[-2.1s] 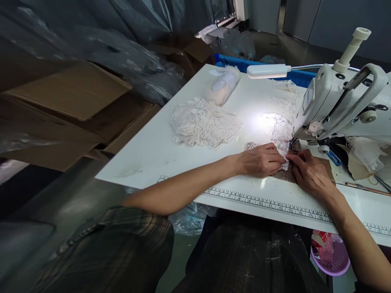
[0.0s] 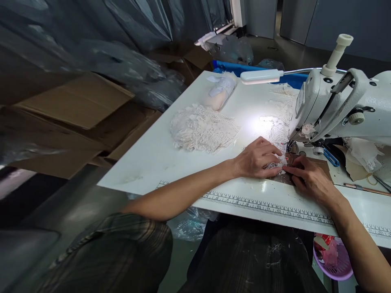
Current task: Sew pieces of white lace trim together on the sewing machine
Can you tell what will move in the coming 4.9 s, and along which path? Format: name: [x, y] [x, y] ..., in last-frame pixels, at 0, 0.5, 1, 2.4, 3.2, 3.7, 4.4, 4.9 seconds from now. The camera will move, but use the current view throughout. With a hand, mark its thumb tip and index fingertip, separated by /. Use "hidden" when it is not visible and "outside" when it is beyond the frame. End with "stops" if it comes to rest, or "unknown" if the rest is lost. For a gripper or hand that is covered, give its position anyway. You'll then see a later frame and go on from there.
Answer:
white lace piece: [278, 156] [278, 156] [279, 156] [276, 142] [275, 138] [277, 136] stops
left hand: [281, 166]/[277, 163] [280, 166]/[282, 159] [280, 166]/[282, 158] [283, 155]/[287, 153] [284, 153]/[282, 156] [284, 153]/[283, 153] [283, 149]/[284, 152] [284, 151]/[280, 156]
right hand: [293, 172]/[281, 168] [293, 173]/[280, 168] [293, 173]/[281, 168] [293, 167]/[284, 161] [294, 166]/[284, 158] [297, 162]/[289, 151] [302, 159]/[299, 151] [311, 156]/[307, 150]

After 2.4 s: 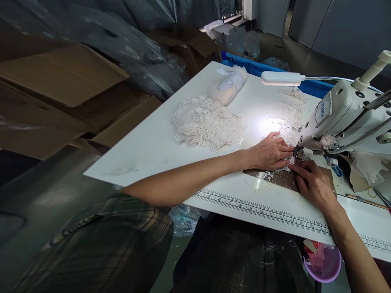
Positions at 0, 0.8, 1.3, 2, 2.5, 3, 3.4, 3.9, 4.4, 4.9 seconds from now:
white lace piece: [283, 146] [282, 142] [284, 140] [282, 137] [283, 137] [280, 136] [280, 131] [278, 130] stops
blue thread snips: [337, 169] [337, 169] [337, 169] [337, 169] [336, 169] [335, 168] [308, 166] [299, 158] [297, 153] [295, 156]
left hand: [288, 161]/[292, 159] [291, 159]/[287, 160] [290, 159]/[288, 157] [290, 154]/[290, 157] [291, 157]/[285, 161] [292, 160]/[293, 158] [293, 155]/[294, 147] [291, 153]/[295, 145] [288, 153]/[294, 142] [289, 155]/[295, 140]
right hand: [298, 173]/[288, 166] [298, 172]/[289, 162] [302, 168]/[294, 157] [308, 166]/[305, 158] [317, 164]/[313, 158] [325, 162]/[326, 169] [304, 168]/[303, 165] [295, 157]/[301, 161] [293, 152]/[298, 158] [289, 160]/[292, 162]

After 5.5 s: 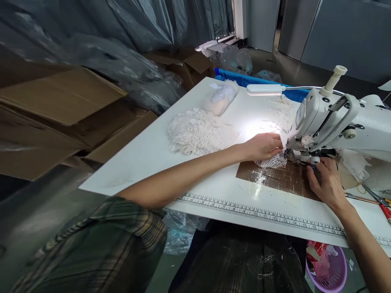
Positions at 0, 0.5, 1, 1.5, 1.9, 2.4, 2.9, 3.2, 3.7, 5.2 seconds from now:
white lace piece: [271, 151] [272, 145] [272, 141] [271, 141] [271, 142] [270, 141] [271, 138] [272, 137] [272, 132] [276, 140]
blue thread snips: [316, 169] [320, 171] [324, 172] stops
left hand: [280, 150]/[279, 152] [283, 170]/[272, 173] [281, 159]/[282, 162] [282, 162]/[283, 163] [279, 165]/[278, 166] [277, 166]/[278, 164] [277, 169]/[281, 160] [276, 169]/[282, 159] [283, 144]/[285, 145] [226, 141]/[223, 147]
right hand: [308, 167]/[306, 163] [305, 164]/[300, 165] [297, 167]/[291, 164] [293, 168]/[284, 164] [290, 171]/[282, 164] [287, 171]/[282, 162] [300, 158]/[296, 165] [302, 158]/[300, 167] [302, 165]/[298, 162] [305, 164]/[305, 165]

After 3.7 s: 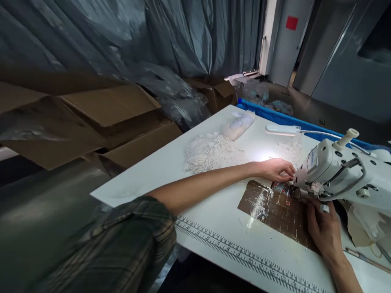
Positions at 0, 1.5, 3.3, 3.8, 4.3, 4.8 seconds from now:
white lace piece: [282, 164] [285, 173] stops
white lace piece: hidden [212, 156] [279, 214] [273, 210] [278, 204] [278, 204]
left hand: [291, 177]/[293, 179] [237, 169]/[232, 173] [285, 211]/[287, 203] [285, 210]/[290, 206] [285, 208]/[282, 210] [284, 210]/[282, 213]

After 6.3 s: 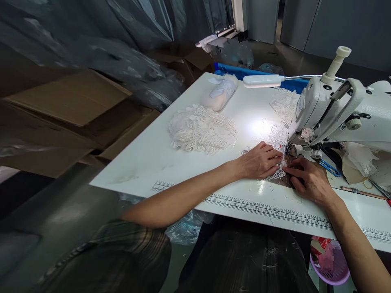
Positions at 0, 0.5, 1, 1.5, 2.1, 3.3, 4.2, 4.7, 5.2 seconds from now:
white lace piece: [273, 164] [273, 159] [274, 158] [275, 155] [274, 155] [277, 147] [277, 148] [273, 143] [271, 144]
blue thread snips: [328, 168] [328, 168] [328, 168] [328, 168] [328, 168] [328, 168] [326, 164] [314, 168] [293, 155]
left hand: [279, 166]/[281, 163] [279, 158]/[284, 157] [279, 158]/[287, 157] [280, 158]/[286, 157] [280, 158]/[285, 158] [282, 158]/[282, 158] [278, 161]/[278, 165] [285, 155]/[288, 154] [283, 151]/[285, 142]
right hand: [293, 174]/[281, 169] [292, 172]/[282, 163] [292, 172]/[282, 163] [292, 171]/[282, 163] [292, 170]/[283, 163] [304, 162]/[298, 161] [317, 162]/[314, 159] [311, 167]/[310, 169] [289, 155]/[297, 159]

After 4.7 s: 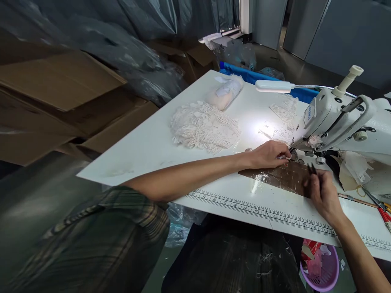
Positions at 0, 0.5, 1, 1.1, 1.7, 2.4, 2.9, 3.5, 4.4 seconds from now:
white lace piece: [275, 146] [273, 147] [273, 144] [273, 144] [274, 145] [277, 155] stops
blue thread snips: [313, 173] [294, 160] [292, 158] [292, 158] [290, 158] [309, 169] [325, 178] stops
left hand: [286, 159]/[289, 159] [285, 155]/[287, 147] [285, 155]/[288, 144] [286, 156]/[288, 144] [285, 159]/[291, 145] [284, 159]/[285, 161] [284, 155]/[282, 159] [280, 156]/[278, 159] [281, 161]/[279, 162]
right hand: [311, 173]/[309, 174] [290, 159]/[296, 164] [287, 156]/[292, 158] [287, 156]/[293, 159] [287, 157]/[288, 162] [299, 160]/[296, 160] [299, 162]/[295, 160] [292, 169]/[284, 161] [292, 169]/[283, 162]

